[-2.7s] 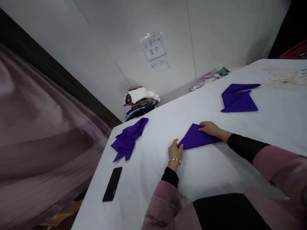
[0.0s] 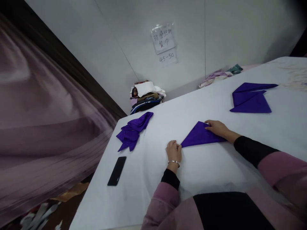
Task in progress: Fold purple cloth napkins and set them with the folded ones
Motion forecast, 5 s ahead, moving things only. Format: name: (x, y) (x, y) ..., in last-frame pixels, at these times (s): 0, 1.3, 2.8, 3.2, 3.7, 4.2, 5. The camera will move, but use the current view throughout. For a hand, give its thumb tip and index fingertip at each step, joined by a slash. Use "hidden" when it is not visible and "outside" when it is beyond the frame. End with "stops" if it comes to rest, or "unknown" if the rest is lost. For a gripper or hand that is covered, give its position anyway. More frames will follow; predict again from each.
purple cloth napkin folded into a triangle: (203, 135) (208, 131) (206, 133) stops
left hand: (179, 146)/(182, 148) (203, 134)/(202, 126) (206, 132)/(202, 124) stops
right hand: (206, 127)/(204, 123) (199, 148)/(196, 134) (234, 135)/(235, 139) (238, 135)/(233, 133) (204, 141)/(203, 127) (227, 145)/(225, 130) (210, 140)/(209, 127)

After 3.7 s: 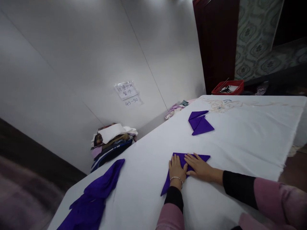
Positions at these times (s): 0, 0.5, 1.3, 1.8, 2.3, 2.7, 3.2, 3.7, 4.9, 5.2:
left hand: (185, 164)/(179, 155) (186, 163)/(178, 155) (186, 163)/(178, 156) (185, 164)/(179, 155) (181, 165)/(178, 155) (162, 177)/(158, 170) (184, 170)/(174, 161) (174, 181)/(164, 173) (165, 179)/(158, 173) (156, 186)/(148, 182)
right hand: (187, 174)/(180, 159) (206, 169)/(198, 155) (191, 170)/(185, 157) (186, 168)/(181, 153) (176, 168)/(172, 157) (176, 173)/(172, 160) (177, 172)/(172, 160) (176, 174)/(172, 160) (176, 174)/(171, 161) (177, 173)/(174, 160)

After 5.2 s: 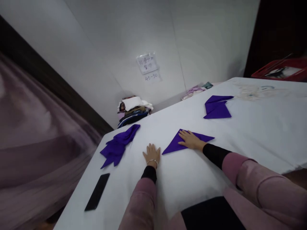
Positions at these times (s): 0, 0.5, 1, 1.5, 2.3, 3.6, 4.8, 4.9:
left hand: (159, 148)/(154, 144) (185, 145)/(176, 138) (185, 138)/(179, 133) (185, 141)/(180, 134) (187, 141)/(180, 134) (178, 143)/(174, 137) (165, 156)/(167, 158) (164, 157)/(166, 158)
right hand: (178, 144)/(178, 135) (179, 143)/(178, 135) (180, 142)/(175, 134) (190, 143)/(186, 132) (197, 143)/(194, 131) (180, 143)/(178, 135) stops

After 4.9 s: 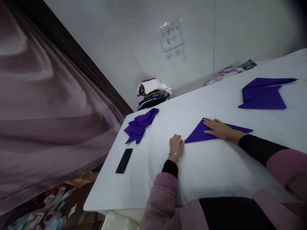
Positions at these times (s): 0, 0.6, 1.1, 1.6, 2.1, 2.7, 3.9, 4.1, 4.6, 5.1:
left hand: (183, 142)/(185, 144) (217, 135)/(206, 124) (213, 134)/(203, 125) (214, 134)/(203, 125) (213, 134)/(203, 125) (213, 134)/(204, 125) (214, 134)/(202, 125) (213, 134)/(202, 125) (214, 134)/(203, 125) (212, 136)/(201, 126)
right hand: (205, 132)/(201, 123) (207, 132)/(201, 127) (216, 129)/(212, 119) (251, 134)/(248, 130) (244, 129)/(245, 132) (244, 128)/(248, 132) (247, 128)/(244, 124) (226, 142)/(222, 129) (239, 136)/(234, 126) (245, 134)/(246, 135)

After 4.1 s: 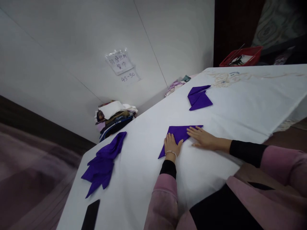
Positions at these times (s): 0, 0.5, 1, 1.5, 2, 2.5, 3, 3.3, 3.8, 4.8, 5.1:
left hand: (182, 140)/(172, 134) (182, 140)/(172, 134) (181, 142)/(171, 136) (202, 139)/(196, 131) (205, 140)/(199, 131) (205, 143)/(200, 132) (204, 142)/(200, 132) (198, 147)/(191, 134) (161, 162)/(156, 155) (170, 134)/(170, 134) (170, 134)/(170, 134)
right hand: (193, 143)/(186, 132) (198, 134)/(193, 127) (202, 130)/(202, 131) (201, 131)/(202, 133) (201, 130)/(203, 132) (200, 136)/(194, 129) (202, 147)/(195, 133) (204, 148)/(196, 136) (203, 146)/(196, 136) stops

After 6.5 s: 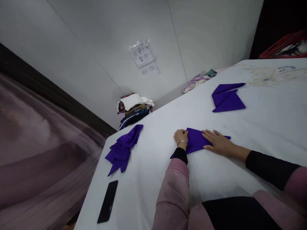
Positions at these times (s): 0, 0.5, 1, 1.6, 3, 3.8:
left hand: (187, 131)/(187, 133) (186, 131)/(187, 132) (169, 148)/(170, 149) (177, 161)/(178, 162) (200, 148)/(189, 138) (195, 149)/(186, 139)
right hand: (204, 147)/(200, 135) (187, 145)/(184, 132) (189, 145)/(187, 134) (191, 145)/(187, 134) (201, 139)/(197, 129) (222, 137)/(216, 136)

